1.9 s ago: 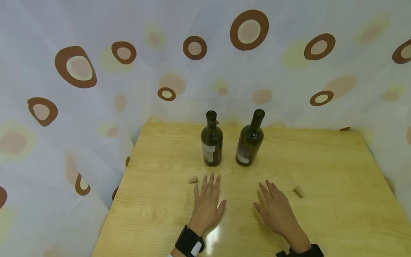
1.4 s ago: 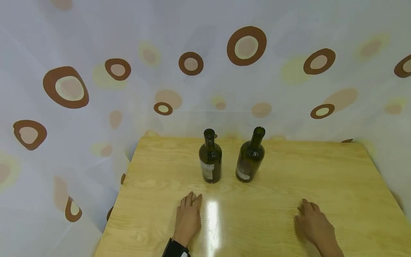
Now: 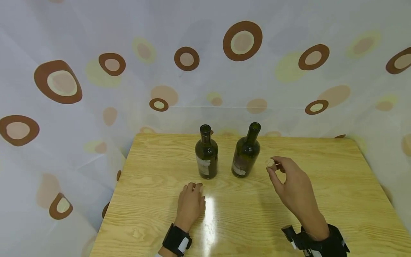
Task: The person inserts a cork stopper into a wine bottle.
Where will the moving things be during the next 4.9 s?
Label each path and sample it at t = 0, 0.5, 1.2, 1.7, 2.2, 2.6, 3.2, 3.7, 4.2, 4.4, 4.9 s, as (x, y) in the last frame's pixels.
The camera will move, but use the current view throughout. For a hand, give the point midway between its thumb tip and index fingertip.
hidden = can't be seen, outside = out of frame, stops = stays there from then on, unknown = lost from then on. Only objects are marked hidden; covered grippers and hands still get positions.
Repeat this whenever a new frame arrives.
dark green wine bottle: (246, 153) (246, 153) (251, 153) (254, 164) (256, 172) (258, 176) (258, 177) (257, 179) (256, 183) stops
tan cork stopper: (271, 164) (275, 166) (278, 175) (272, 170) (275, 157) (273, 154) (270, 156) (272, 159) (271, 164) stops
left hand: (209, 187) (247, 159) (256, 149) (259, 160) (261, 168) (263, 174) stops
right hand: (272, 163) (276, 165) (278, 172) (273, 166) (274, 156) (273, 153) (271, 155) (271, 155) (269, 164) stops

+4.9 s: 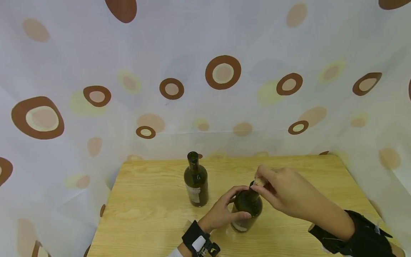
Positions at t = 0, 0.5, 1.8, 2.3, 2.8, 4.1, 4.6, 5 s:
dark green wine bottle: (247, 207) (247, 208) (250, 208) (252, 208) (254, 210) (256, 202) (254, 179) (254, 163)
tan cork stopper: (259, 183) (260, 185) (264, 185) (268, 187) (268, 188) (266, 177) (262, 150) (262, 133)
left hand: (254, 195) (252, 197) (252, 199) (254, 204) (254, 205) (258, 197) (255, 174) (254, 157)
right hand: (257, 184) (256, 185) (260, 187) (266, 190) (266, 190) (257, 192) (256, 169) (256, 151)

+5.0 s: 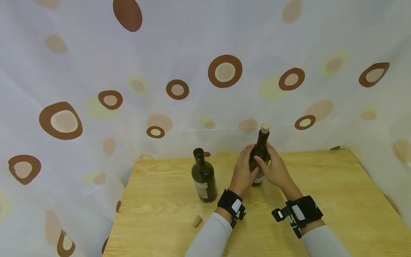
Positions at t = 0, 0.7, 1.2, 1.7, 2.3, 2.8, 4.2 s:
dark green wine bottle: (204, 178) (204, 178) (204, 178) (207, 180) (223, 195) (228, 205) (228, 206)
tan cork stopper: (197, 221) (197, 221) (197, 221) hidden hidden hidden (222, 179)
left hand: (259, 153) (248, 179) (198, 172) (207, 171) (221, 187) (203, 208) (229, 174)
right hand: (261, 147) (267, 151) (209, 169) (208, 170) (225, 186) (230, 195) (231, 197)

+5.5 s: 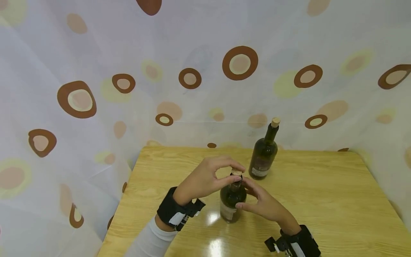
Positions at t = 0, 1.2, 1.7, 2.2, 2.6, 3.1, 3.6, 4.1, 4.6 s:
tan cork stopper: (236, 173) (238, 175) (238, 177) (241, 176) (241, 178) (243, 181) (242, 178) (242, 178) (241, 175)
left hand: (245, 173) (245, 174) (245, 174) (248, 176) (248, 177) (250, 178) (246, 179) (242, 191) (240, 189)
right hand: (239, 186) (236, 188) (235, 188) (236, 188) (239, 189) (237, 191) (240, 193) stops

